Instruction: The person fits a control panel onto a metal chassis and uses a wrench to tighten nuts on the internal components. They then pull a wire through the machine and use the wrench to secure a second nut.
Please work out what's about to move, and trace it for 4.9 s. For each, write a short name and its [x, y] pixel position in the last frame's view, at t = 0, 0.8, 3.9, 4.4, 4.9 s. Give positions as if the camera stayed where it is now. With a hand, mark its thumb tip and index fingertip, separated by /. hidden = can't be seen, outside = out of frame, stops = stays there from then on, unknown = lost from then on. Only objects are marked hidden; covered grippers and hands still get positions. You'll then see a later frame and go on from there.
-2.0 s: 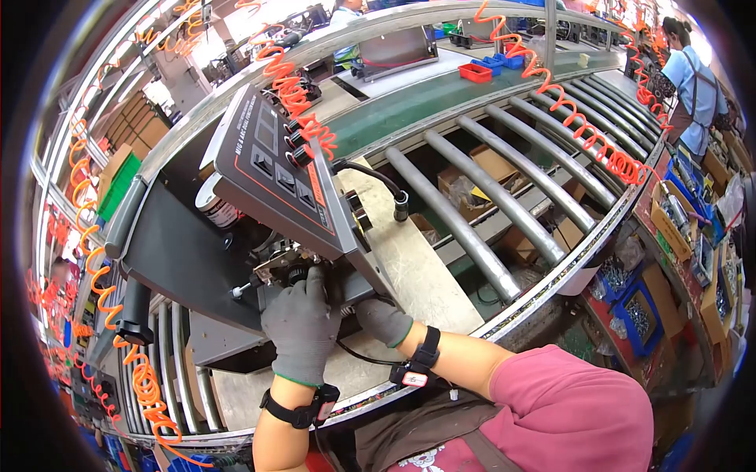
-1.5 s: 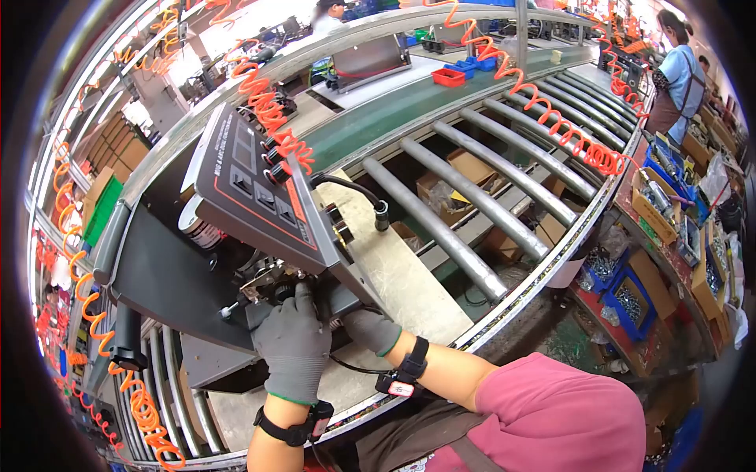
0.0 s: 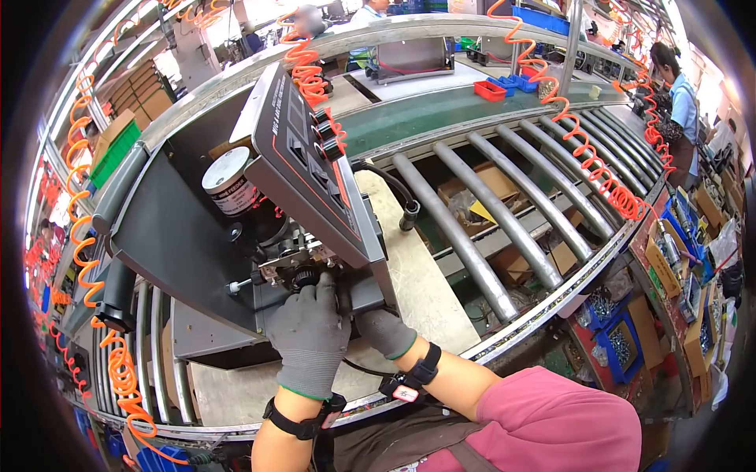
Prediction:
left hand: [338, 295]/[326, 276] [329, 293]/[314, 285] [328, 287]/[314, 295] [323, 289]/[309, 300] [323, 288]/[309, 300]

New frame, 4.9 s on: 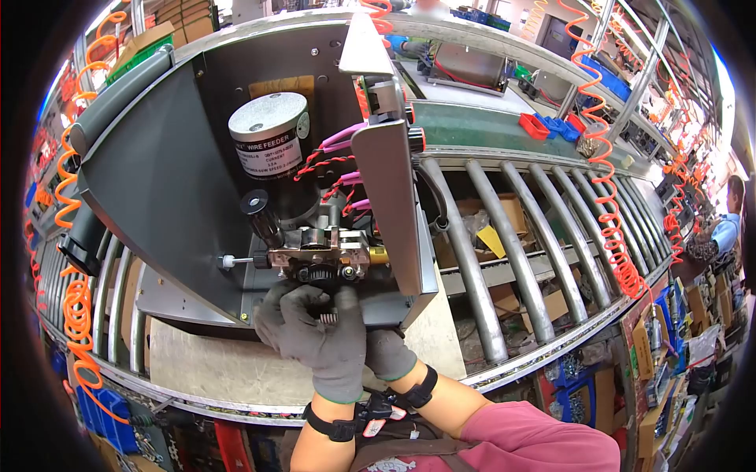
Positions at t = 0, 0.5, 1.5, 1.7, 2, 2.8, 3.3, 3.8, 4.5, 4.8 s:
left hand: [334, 290]/[317, 301] [348, 292]/[333, 295] [366, 309]/[345, 292] [371, 314]/[346, 296] [371, 317]/[343, 302] [345, 322]/[349, 286] [338, 317]/[346, 289] [330, 338]/[308, 292] [315, 327]/[300, 281] [313, 325]/[297, 279]

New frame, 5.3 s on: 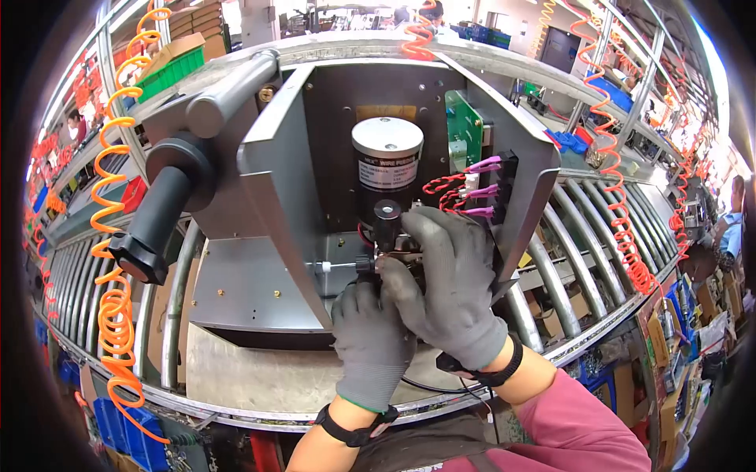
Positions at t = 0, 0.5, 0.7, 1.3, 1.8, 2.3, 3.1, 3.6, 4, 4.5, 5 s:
left hand: [403, 313]/[385, 284] [398, 312]/[384, 276] [398, 316]/[383, 286] [396, 315]/[376, 284] [383, 319]/[371, 279] [380, 318]/[379, 277] [375, 314]/[375, 269] [372, 316]/[361, 264] [371, 322]/[362, 277] [379, 308]/[357, 283] [372, 313]/[359, 290]
right hand: [399, 257]/[411, 228] [380, 245]/[389, 226] [378, 246]/[389, 229] [465, 309]/[519, 253] [471, 295]/[486, 246] [455, 299]/[517, 238] [461, 297]/[485, 247] [447, 315]/[503, 257] [461, 323]/[512, 272] [354, 270]/[367, 229] [350, 266]/[363, 241]

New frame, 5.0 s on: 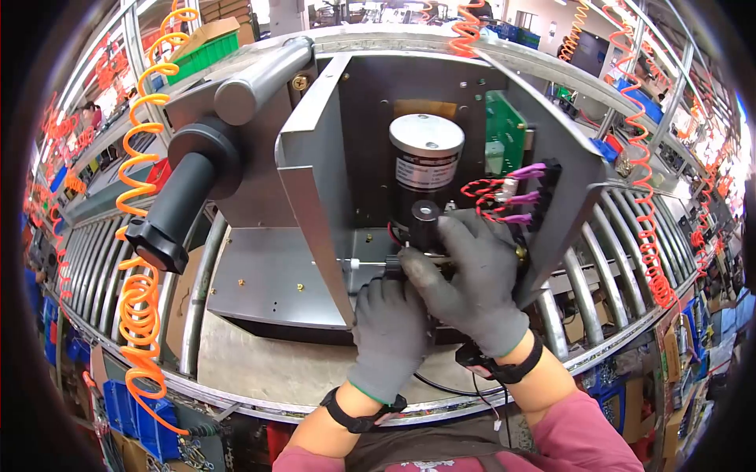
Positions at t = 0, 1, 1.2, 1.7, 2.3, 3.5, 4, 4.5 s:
silver ring wrench with red and yellow label: hidden hidden hidden hidden hidden [344, 397] [440, 387] [446, 357]
silver ratchet wrench: hidden hidden hidden hidden hidden [396, 416] [483, 373] [486, 368]
left hand: [422, 310]/[411, 287] [418, 332]/[416, 307] [393, 358]/[393, 347] [283, 422]/[275, 419] outside [356, 384]/[373, 382] [455, 363]/[457, 364] [456, 332]/[457, 336]
right hand: [414, 263]/[429, 238] [495, 301]/[518, 254] [498, 303]/[505, 291] [451, 392]/[447, 372] [342, 427]/[328, 427] [415, 432]/[400, 435] [501, 392]/[470, 395] [503, 379]/[470, 388]

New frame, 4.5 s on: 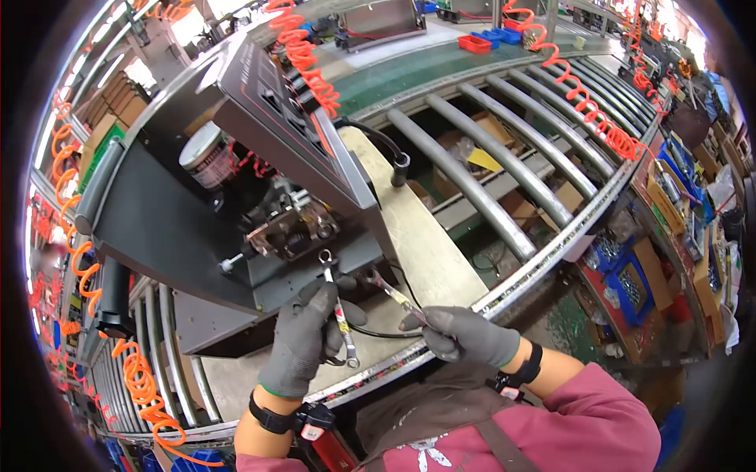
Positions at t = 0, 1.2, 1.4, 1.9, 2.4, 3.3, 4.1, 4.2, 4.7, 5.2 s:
silver ring wrench with red and yellow label: [339, 312] [323, 292] [313, 290] [303, 293] [285, 307] [301, 292] [320, 300] stops
silver ratchet wrench: [408, 306] [382, 299] [371, 287] [376, 291] [333, 291] [366, 291] [353, 306] [359, 303] [386, 288] [374, 296]
left hand: [329, 285]/[347, 287] [322, 260]/[334, 265] [312, 267]/[326, 256] [295, 244]/[316, 259] [277, 245]/[297, 258] [298, 266]/[311, 264] [322, 268]/[332, 285] [318, 256]/[333, 280] [311, 256]/[332, 286] [312, 259]/[329, 288]
right hand: [430, 311]/[403, 331] [388, 309]/[373, 314] [376, 296]/[368, 305] [380, 305]/[372, 314] [328, 337]/[324, 325] [364, 306]/[356, 316] [351, 321]/[345, 323] [345, 324]/[343, 329] [389, 310]/[366, 313] [340, 330]/[332, 323]

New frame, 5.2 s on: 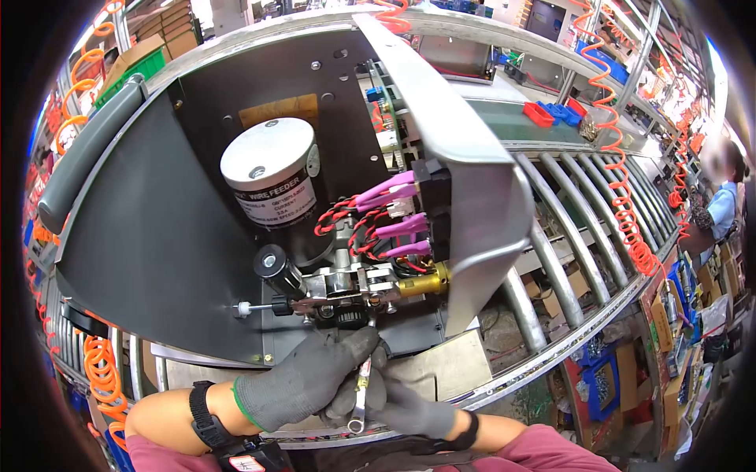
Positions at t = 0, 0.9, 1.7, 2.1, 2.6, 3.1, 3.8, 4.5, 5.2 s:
silver ring wrench with red and yellow label: [364, 376] [348, 379] [344, 378] [345, 379] [341, 380] [343, 380] [342, 380] [350, 378] [344, 380]
silver ratchet wrench: [408, 371] [380, 378] hidden hidden [401, 377] [399, 376] [372, 382] [390, 379] [407, 376]
left hand: [370, 332]/[379, 366] [355, 332]/[365, 367] [355, 335]/[362, 376] [357, 338]/[364, 371] [353, 332]/[359, 368] [356, 329]/[363, 369] [352, 329]/[361, 365] [360, 330]/[364, 366] [356, 339]/[364, 373]
right hand: [363, 398]/[352, 385] [365, 395]/[354, 392] [375, 396]/[359, 393] [360, 400]/[348, 395] [389, 397]/[374, 393] [389, 397]/[378, 401] [358, 394]/[351, 397] [351, 403]/[333, 392] [389, 395]/[377, 394]

